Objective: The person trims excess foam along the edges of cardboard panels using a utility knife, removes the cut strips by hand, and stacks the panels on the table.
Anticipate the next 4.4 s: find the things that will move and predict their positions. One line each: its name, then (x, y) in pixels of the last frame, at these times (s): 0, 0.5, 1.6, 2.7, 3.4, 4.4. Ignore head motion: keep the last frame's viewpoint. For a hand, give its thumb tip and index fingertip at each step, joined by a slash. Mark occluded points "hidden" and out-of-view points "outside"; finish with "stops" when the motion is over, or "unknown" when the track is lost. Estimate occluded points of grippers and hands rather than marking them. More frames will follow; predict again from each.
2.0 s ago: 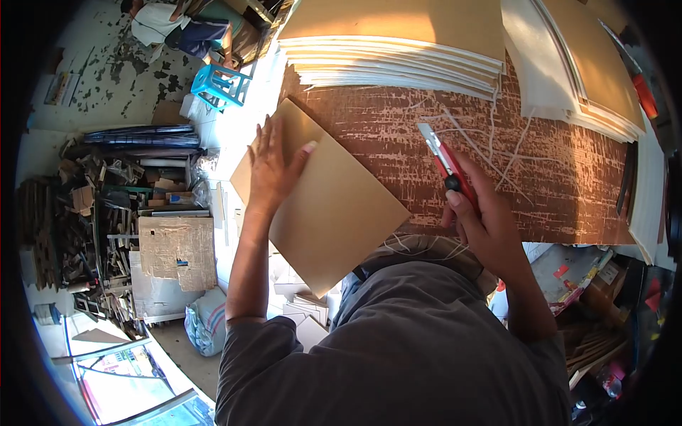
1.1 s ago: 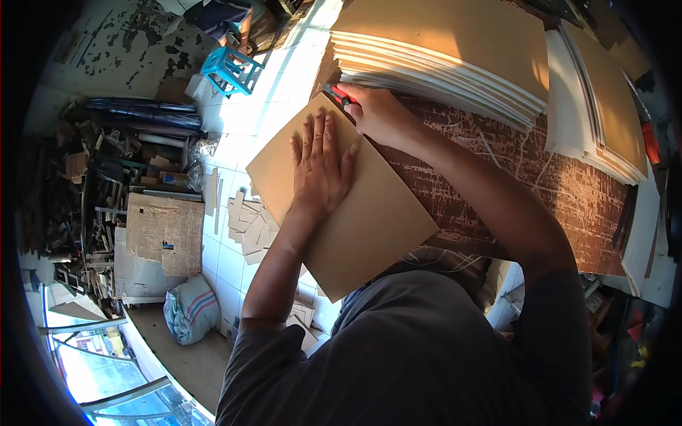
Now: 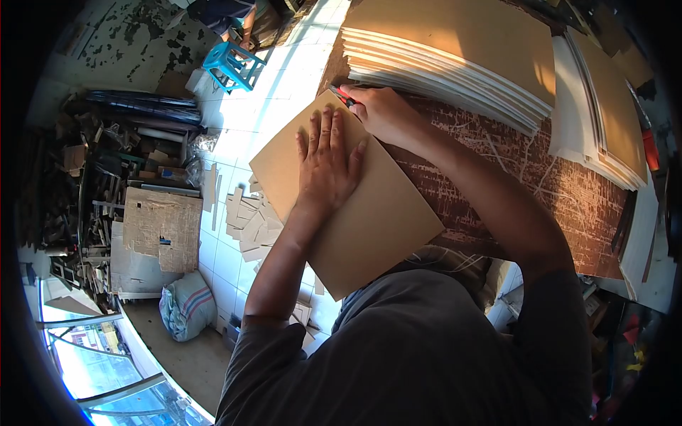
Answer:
red utility knife: (345, 97) (359, 112) (449, 222) (449, 213) (443, 213) (471, 255)
foam-backed cardboard panel: hidden (345, 197) (348, 199) (362, 202) hidden hidden
right hand: (353, 103)/(342, 85) (370, 118)/(357, 98) (464, 253)/(454, 213) (460, 240)/(456, 201) (455, 241)/(450, 204) (491, 293)/(482, 249)

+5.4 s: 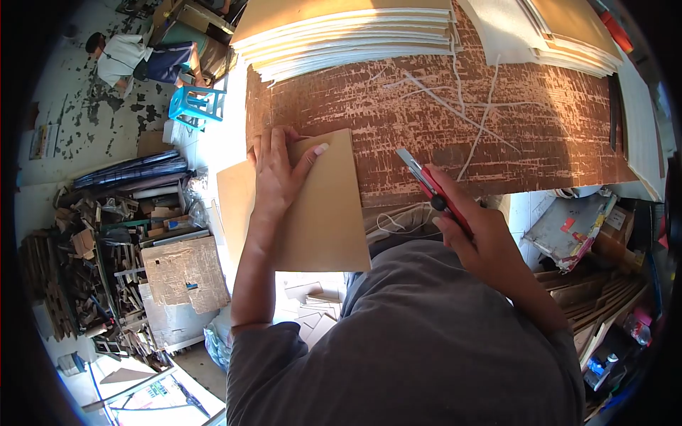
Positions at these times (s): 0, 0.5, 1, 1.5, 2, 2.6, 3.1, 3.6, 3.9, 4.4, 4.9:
red utility knife: (432, 189) (403, 172) (353, 142) (313, 131) (313, 132) (314, 134) (333, 148) (369, 170) (414, 121) (435, 99) (444, 110)
foam-backed cardboard panel: (299, 204) (314, 219) (309, 216) (305, 222) (303, 222) (304, 222) (306, 221) (305, 221) (304, 207) (306, 205) (307, 237)
left hand: (323, 152)/(296, 138) (289, 152)/(264, 154) (305, 159)/(294, 143) (337, 179)/(296, 138) (337, 179)/(292, 140) (338, 179)/(293, 140) (339, 178)/(296, 141) (340, 178)/(295, 141) (323, 166)/(268, 140) (271, 154)/(260, 157) (237, 201)/(236, 201)
right hand: (442, 223)/(438, 172) (410, 206)/(405, 151) (368, 164)/(351, 124) (327, 145)/(308, 119) (325, 145)/(311, 124) (327, 143)/(305, 122) (345, 158)/(322, 133) (385, 181)/(358, 149) (419, 145)/(414, 107) (444, 121)/(446, 88) (411, 189)/(403, 143)

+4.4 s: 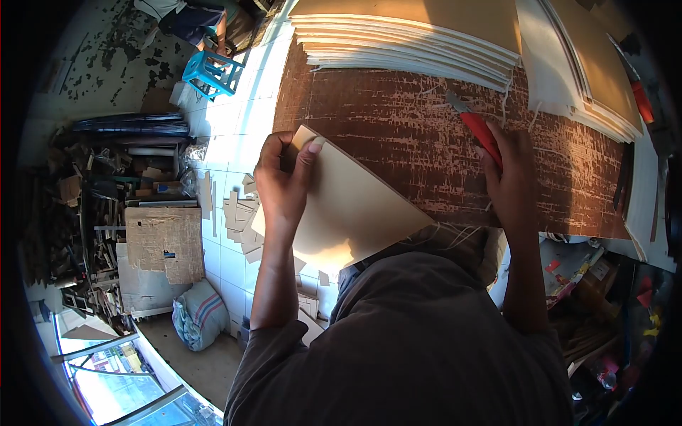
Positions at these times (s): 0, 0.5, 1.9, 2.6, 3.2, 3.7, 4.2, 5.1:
red utility knife: (477, 129) (485, 142) stops
foam-backed cardboard panel: (335, 202) (344, 237) hidden (647, 187) stops
left hand: (311, 142)/(296, 141) (279, 185)/(274, 185) (352, 182)/(336, 190) (361, 187)/(356, 184) (375, 192)/(373, 185) (370, 197)/(370, 190) (380, 194)/(379, 188) (385, 195)/(385, 190)
right hand: (483, 152)/(494, 123) (464, 213)/(462, 168) unknown

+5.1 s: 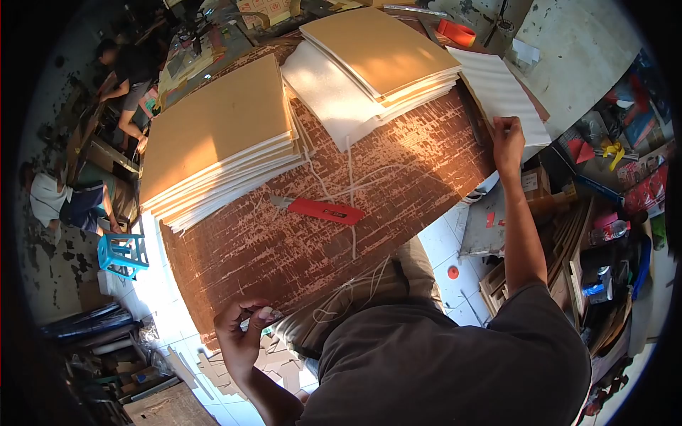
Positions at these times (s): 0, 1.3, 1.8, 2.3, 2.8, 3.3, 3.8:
red utility knife: (320, 210) (320, 210) (320, 210) (320, 210) (320, 210) (310, 207) (405, 164)
foam-backed cardboard panel: (216, 124) (195, 136) (196, 156) (226, 202) (204, 268) (216, 311) (227, 310)
left hand: (265, 307)/(263, 303) (271, 292)/(272, 290) (274, 293)/(274, 290) (215, 263)/(226, 236) (190, 340)/(183, 318) (175, 357)/(176, 344) (169, 321)/(173, 323)
right hand: (497, 118)/(502, 122) (282, 165)/(264, 130) (289, 178)/(286, 175) (299, 297)/(292, 296) (359, 219)/(356, 202) (328, 222)/(323, 198) (419, 180)/(415, 159)

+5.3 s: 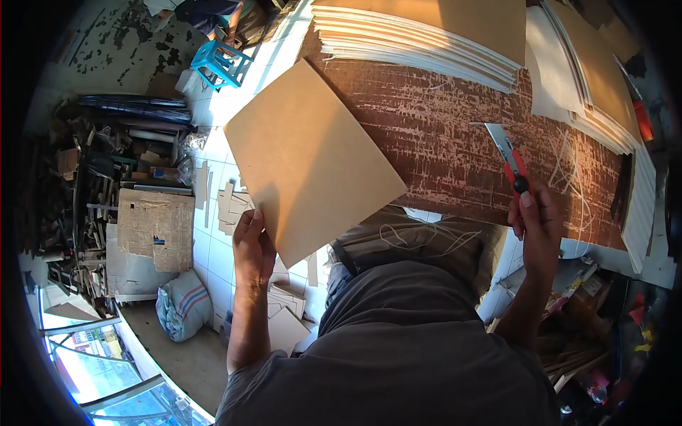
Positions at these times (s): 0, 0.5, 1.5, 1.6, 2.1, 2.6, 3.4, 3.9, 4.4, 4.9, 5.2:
red utility knife: (514, 168) (507, 171) (440, 128) (407, 104) (319, 62) (317, 65) (317, 69) (336, 87) (353, 105) (356, 105) (359, 107)
left hand: (255, 210)/(265, 208) (247, 184)/(234, 177) (327, 96)/(300, 74) stops
right hand: (524, 192)/(516, 179) (517, 196)/(517, 168) (453, 152)/(448, 117) (419, 127)/(412, 93) (328, 72)/(317, 54) (330, 74)/(319, 57) (327, 74)/(315, 60) (348, 95)/(336, 76) (367, 117)/(353, 92) (371, 117)/(357, 93) (376, 122)/(361, 97)

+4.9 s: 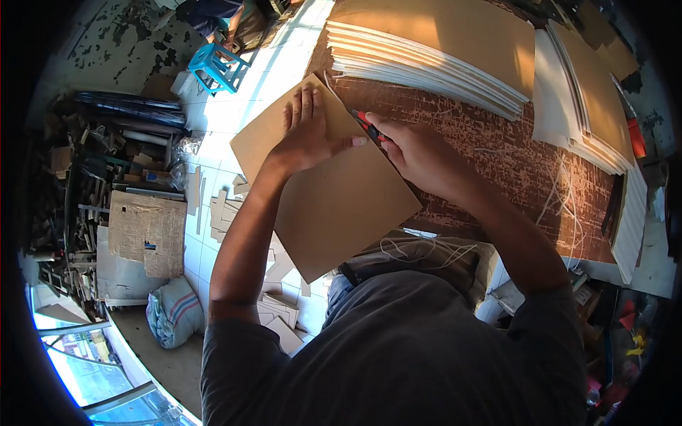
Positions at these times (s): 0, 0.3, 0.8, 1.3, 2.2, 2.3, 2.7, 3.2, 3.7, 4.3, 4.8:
red utility knife: (370, 128) (373, 130) (395, 159) (460, 188) (511, 175) stops
right hand: (384, 141)/(371, 116) (390, 147)/(375, 121) (415, 179)/(399, 145) (478, 220)/(470, 179) (516, 203)/(523, 171) stops

